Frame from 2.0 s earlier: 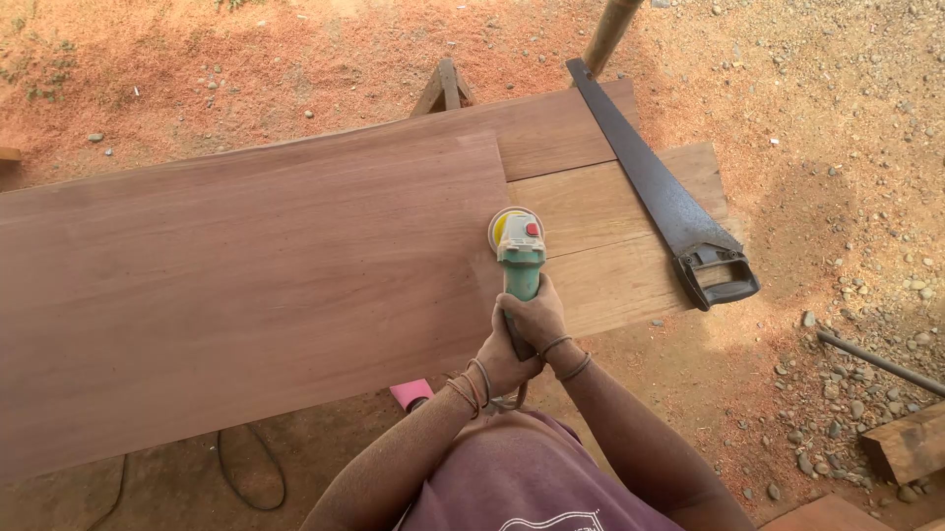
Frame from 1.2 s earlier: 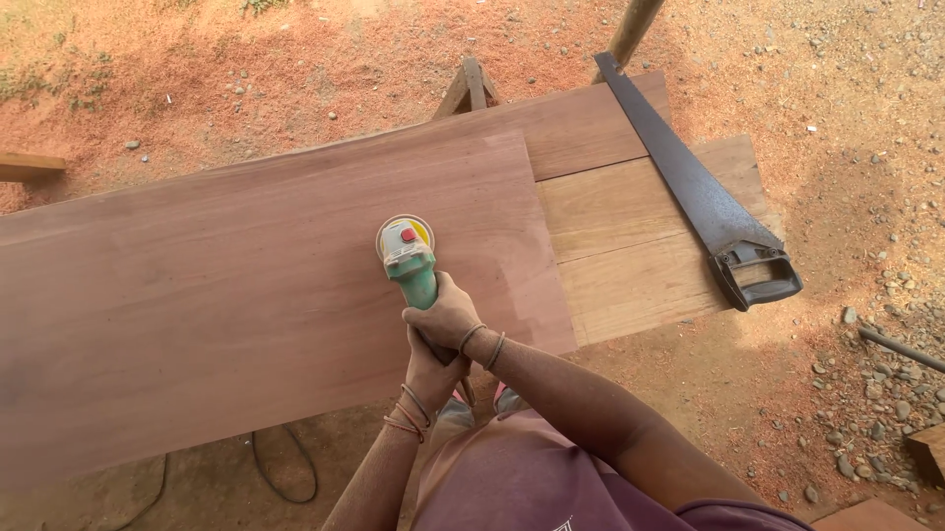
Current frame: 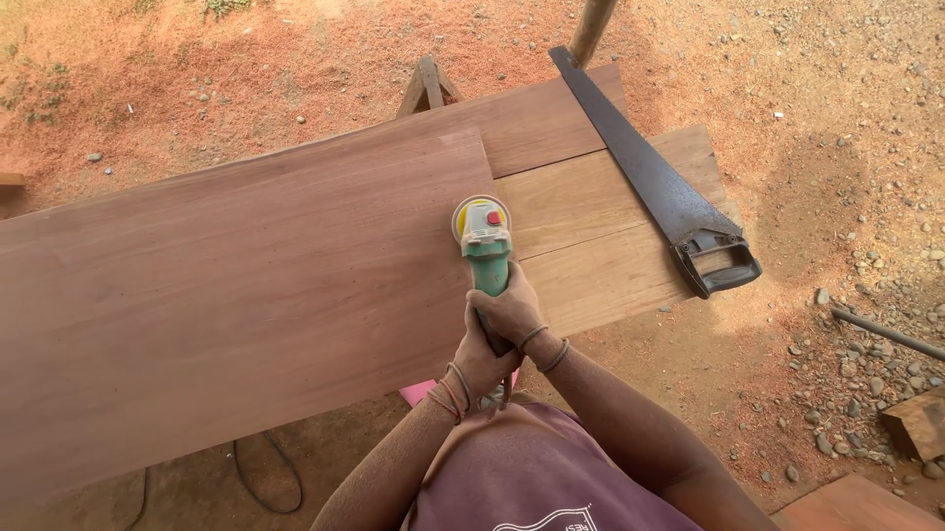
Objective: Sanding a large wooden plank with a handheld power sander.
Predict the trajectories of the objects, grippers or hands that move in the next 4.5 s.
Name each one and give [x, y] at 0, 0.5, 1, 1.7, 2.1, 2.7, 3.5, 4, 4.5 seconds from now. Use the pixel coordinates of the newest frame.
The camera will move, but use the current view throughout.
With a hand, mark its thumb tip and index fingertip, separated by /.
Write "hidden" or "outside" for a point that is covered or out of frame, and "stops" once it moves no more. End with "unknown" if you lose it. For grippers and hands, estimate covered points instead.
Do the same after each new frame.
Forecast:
green handheld power sander: [487, 254] [428, 275] [525, 259] [391, 297] [368, 315] [487, 300] [376, 308] [380, 309] [480, 290]
left hand: [526, 346]/[477, 293] [482, 356]/[436, 315] [555, 353]/[501, 298] [450, 379]/[413, 339] [433, 389]/[394, 355] [526, 394]/[479, 342] [435, 387]/[387, 347] [442, 388]/[401, 350] [522, 384]/[470, 332]
right hand: [474, 292]/[496, 268] [420, 318]/[443, 284] [510, 295]/[531, 274] [386, 340]/[410, 304] [366, 359]/[390, 320] [474, 341]/[497, 312] [371, 351]/[395, 313] [377, 353]/[399, 316] [469, 332]/[491, 304]

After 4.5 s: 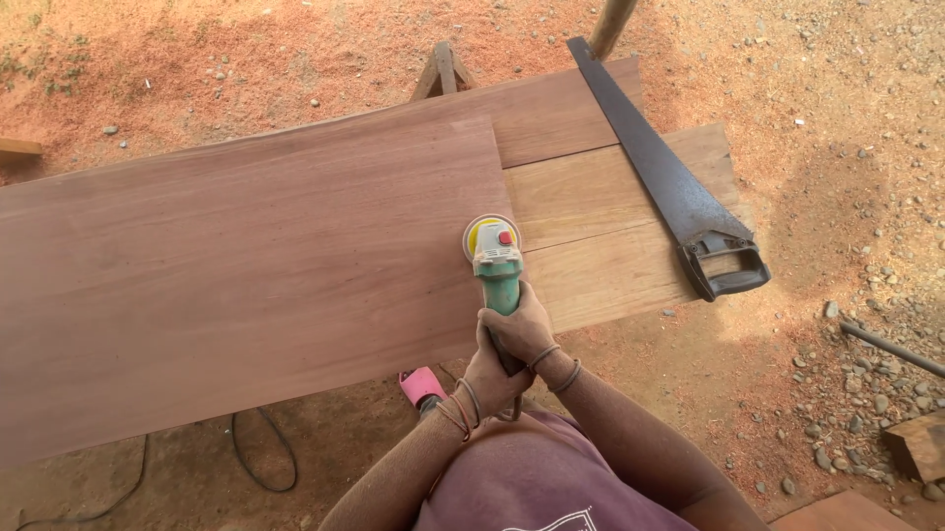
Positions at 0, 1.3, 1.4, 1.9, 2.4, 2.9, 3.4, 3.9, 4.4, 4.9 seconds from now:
green handheld power sander: [498, 273] [478, 260] [504, 258] [527, 268] [367, 317] [434, 309] [512, 301] [491, 297] [355, 312] [435, 298]
left hand: [535, 368]/[485, 314] [516, 349]/[467, 298] [536, 350]/[481, 294] [550, 368]/[505, 302] [424, 395]/[387, 357] [478, 401]/[439, 351] [534, 402]/[501, 337] [514, 399]/[481, 335] [414, 394]/[379, 355] [478, 390]/[446, 343]
right hand: [484, 313]/[508, 287] [466, 299]/[488, 274] [489, 294]/[511, 271] [507, 305]/[531, 283] [362, 359]/[387, 323] [424, 350]/[449, 318] [493, 339]/[517, 315] [475, 334]/[498, 312] [350, 356]/[377, 320] [423, 341]/[448, 309]

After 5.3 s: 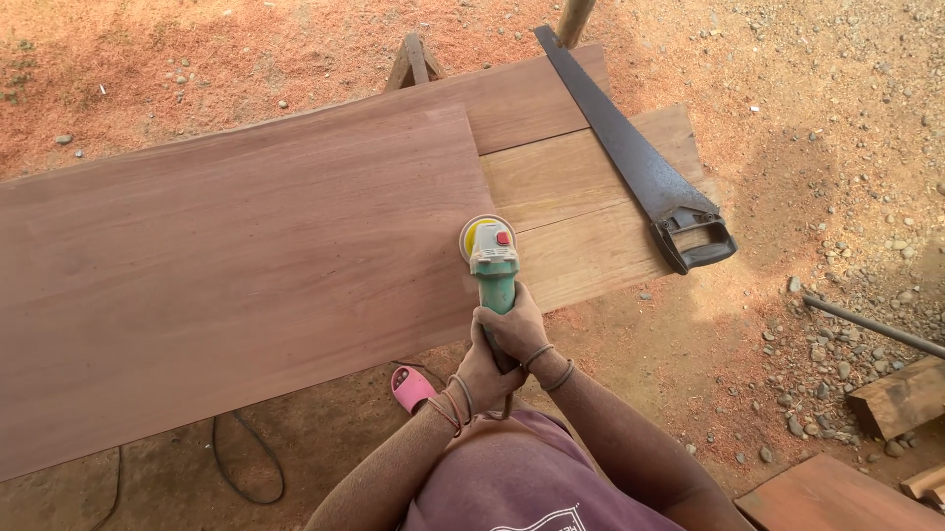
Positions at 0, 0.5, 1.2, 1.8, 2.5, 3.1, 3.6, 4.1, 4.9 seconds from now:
green handheld power sander: [495, 273] [503, 265] [419, 279] [526, 279] [353, 330] [439, 314] [510, 300] [352, 340] [422, 324]
left hand: [525, 368]/[482, 312] [528, 364]/[485, 300] [475, 362]/[434, 326] [550, 380]/[517, 321] [413, 410]/[371, 373] [485, 406]/[448, 359] [530, 402]/[491, 334] [412, 420]/[368, 380] [471, 418]/[430, 369]
right hand: [479, 311]/[501, 287] [486, 303]/[509, 280] [414, 322]/[435, 289] [509, 315]/[529, 296] [348, 378]/[374, 336] [428, 356]/[454, 322] [492, 337]/[512, 315] [346, 385]/[372, 344] [412, 368]/[437, 332]

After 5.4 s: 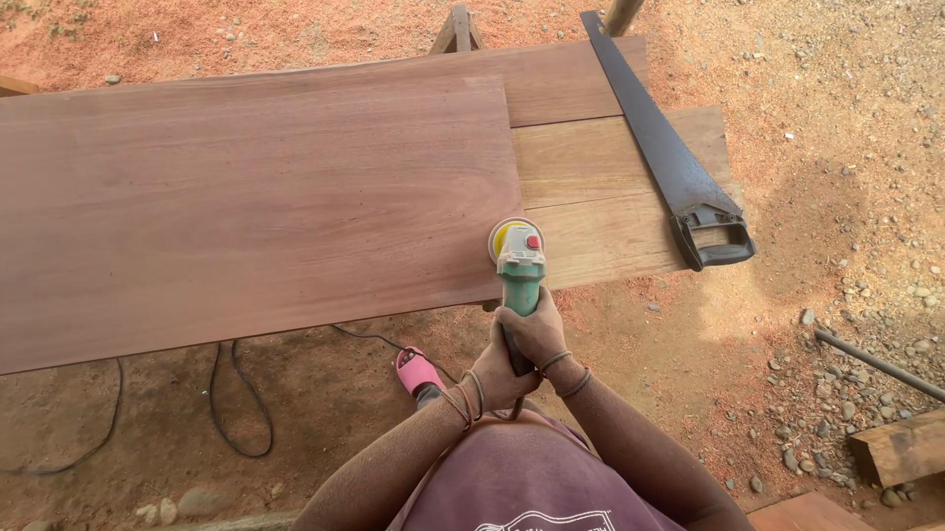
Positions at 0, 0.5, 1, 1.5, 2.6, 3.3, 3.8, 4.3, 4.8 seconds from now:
green handheld power sander: [520, 276] [548, 274] [363, 287] [374, 288] [555, 270] [360, 277] [421, 271] [515, 264] [537, 269]
left hand: [539, 374]/[498, 310] [555, 375]/[527, 306] [416, 369]/[382, 330] [426, 372]/[394, 337] [567, 369]/[535, 306] [418, 359]/[383, 323] [469, 360]/[436, 320] [540, 361]/[506, 307] [549, 370]/[515, 304]
right hand: [501, 311]/[521, 291] [523, 305]/[546, 291] [351, 332]/[380, 298] [363, 333]/[392, 297] [533, 301]/[554, 285] [352, 322]/[380, 285] [410, 313]/[436, 281] [497, 300]/[522, 279] [513, 302]/[535, 286]

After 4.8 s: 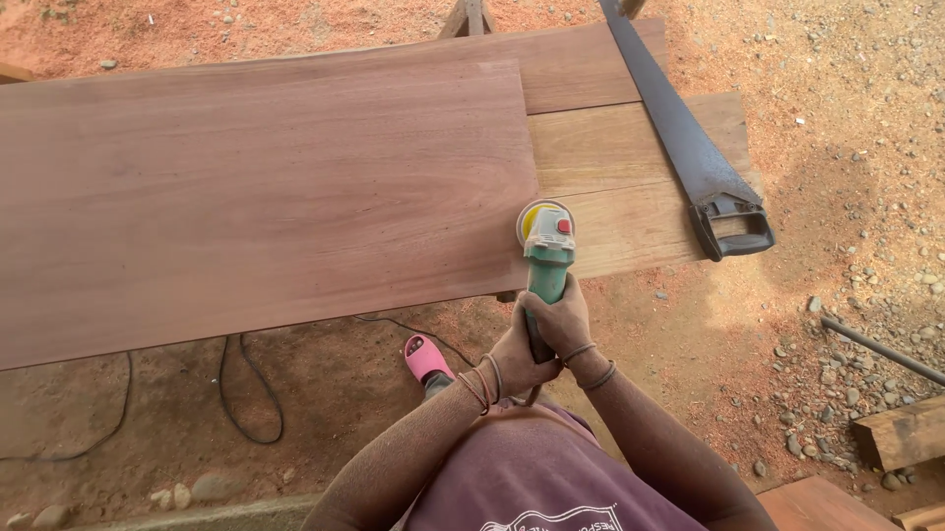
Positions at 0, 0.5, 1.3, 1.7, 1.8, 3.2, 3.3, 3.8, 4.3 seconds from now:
green handheld power sander: [548, 261] [360, 301] [395, 306] [452, 300] [475, 295] [332, 314] [350, 310] [455, 294] [541, 284]
left hand: [561, 362]/[526, 296] [419, 386]/[377, 345] [451, 392]/[412, 349] [493, 395]/[450, 341] [510, 393]/[468, 336] [393, 395]/[356, 356] [408, 394]/[369, 354] [491, 395]/[450, 338] [555, 385]/[519, 321]
right hand: [525, 294]/[545, 278] [350, 349]/[377, 311] [385, 351]/[410, 316] [439, 340]/[465, 309] [461, 335]/[485, 307] [327, 360]/[353, 320] [341, 356]/[366, 320] [439, 334]/[467, 306] [520, 317]/[540, 299]

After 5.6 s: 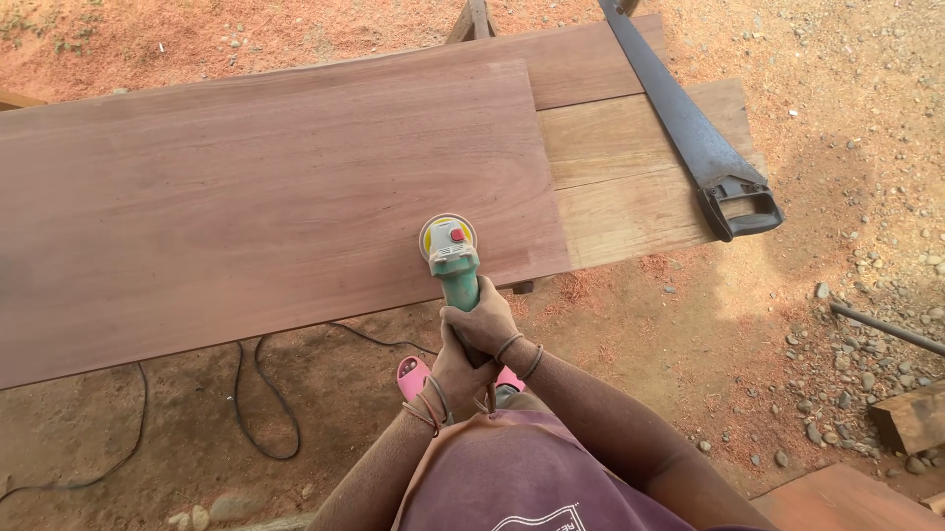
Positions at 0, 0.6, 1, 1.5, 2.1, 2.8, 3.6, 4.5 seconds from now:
green handheld power sander: [455, 271] [586, 258] [522, 266] [381, 308] [474, 292] [564, 275] [382, 304] [576, 279]
left hand: [504, 359]/[463, 315] [600, 355]/[561, 290] [547, 368]/[510, 306] [444, 387]/[408, 351] [520, 384]/[476, 335] [576, 377]/[540, 308] [446, 383]/[407, 347] [594, 379]/[556, 318]
right hand: [446, 312]/[467, 284] [563, 288]/[580, 275] [505, 305]/[528, 281] [377, 353]/[398, 315] [464, 331]/[486, 303] [544, 307]/[558, 290] [379, 350]/[398, 312] [557, 312]/[575, 298]

